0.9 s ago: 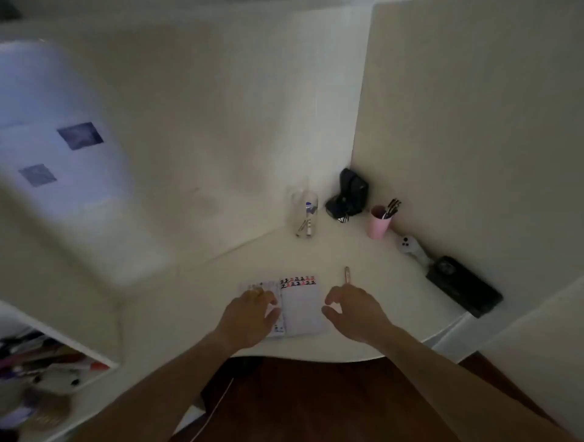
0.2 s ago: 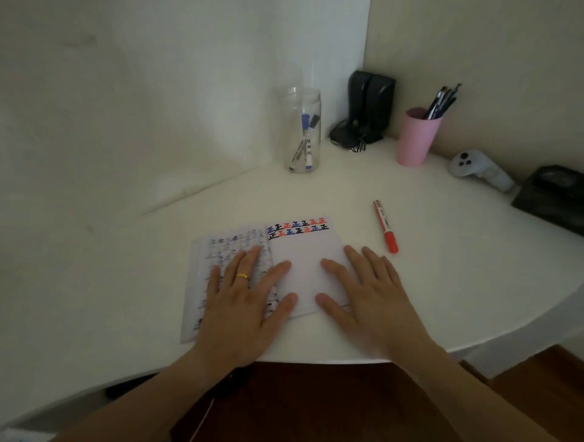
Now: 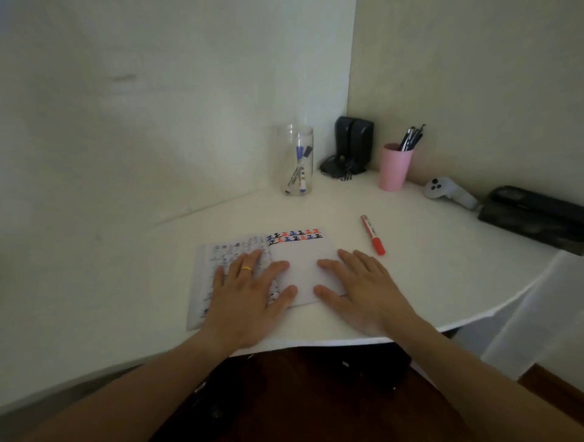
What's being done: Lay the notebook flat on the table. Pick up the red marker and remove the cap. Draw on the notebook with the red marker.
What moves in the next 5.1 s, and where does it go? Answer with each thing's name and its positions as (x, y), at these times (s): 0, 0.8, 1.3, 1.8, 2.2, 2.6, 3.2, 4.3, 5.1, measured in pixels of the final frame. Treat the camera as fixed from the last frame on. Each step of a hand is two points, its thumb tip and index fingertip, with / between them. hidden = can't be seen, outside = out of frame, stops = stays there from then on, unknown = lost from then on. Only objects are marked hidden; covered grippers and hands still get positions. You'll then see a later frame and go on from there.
red whiteboard marker: (372, 234) (330, 216) (269, 226) (283, 216) (290, 206) (335, 191) (317, 231) (312, 234) (316, 232)
red marker cap: (379, 247) hidden hidden (258, 225) (263, 221) (262, 240) (269, 258) (266, 257) (263, 257)
left hand: (292, 287)/(284, 262) (294, 287)/(286, 255) (261, 224)/(259, 229) (253, 222)/(251, 225) (258, 215)/(254, 235) (259, 235)/(264, 235) (262, 254)/(272, 247) stops
right hand: (319, 286)/(321, 259) (347, 226)/(335, 215) (265, 216)/(264, 232) (268, 213)/(263, 212) (267, 205)/(262, 217) (304, 186)/(302, 185) (288, 234)/(288, 234) (285, 236)/(285, 236) (285, 233)/(291, 237)

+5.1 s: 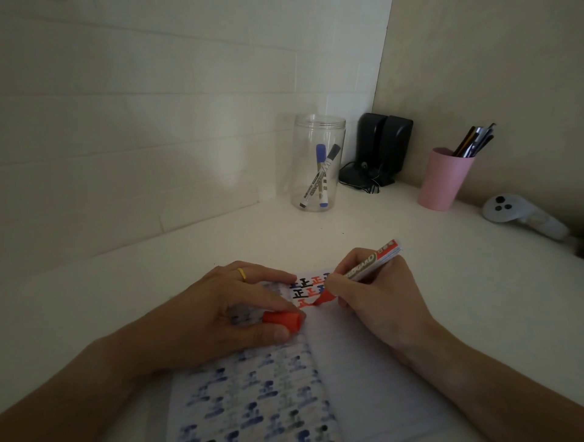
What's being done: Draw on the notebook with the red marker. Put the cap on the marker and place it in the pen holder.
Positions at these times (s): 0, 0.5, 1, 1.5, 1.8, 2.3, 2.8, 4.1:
red whiteboard marker: (359, 272) (356, 246) (337, 250) (323, 262) (324, 279) (322, 269) (330, 243) (310, 148)
red marker cap: (284, 320) (265, 282) (254, 265) (275, 274) (280, 283) (331, 233) (347, 210) (303, 117)
left hand: (290, 332)/(308, 312) (271, 292)/(276, 280) (262, 275)/(266, 271) (277, 275)/(267, 282) (278, 269)/(257, 296) (254, 254)/(242, 268) (231, 246)/(223, 260) (244, 252)/(246, 243)
right hand: (328, 282)/(334, 287) (348, 241)/(331, 233) (341, 253)/(329, 244) (336, 259)/(316, 255) (332, 281)/(316, 274) (326, 273)/(332, 224) (333, 240)/(342, 201) (338, 125)/(339, 119)

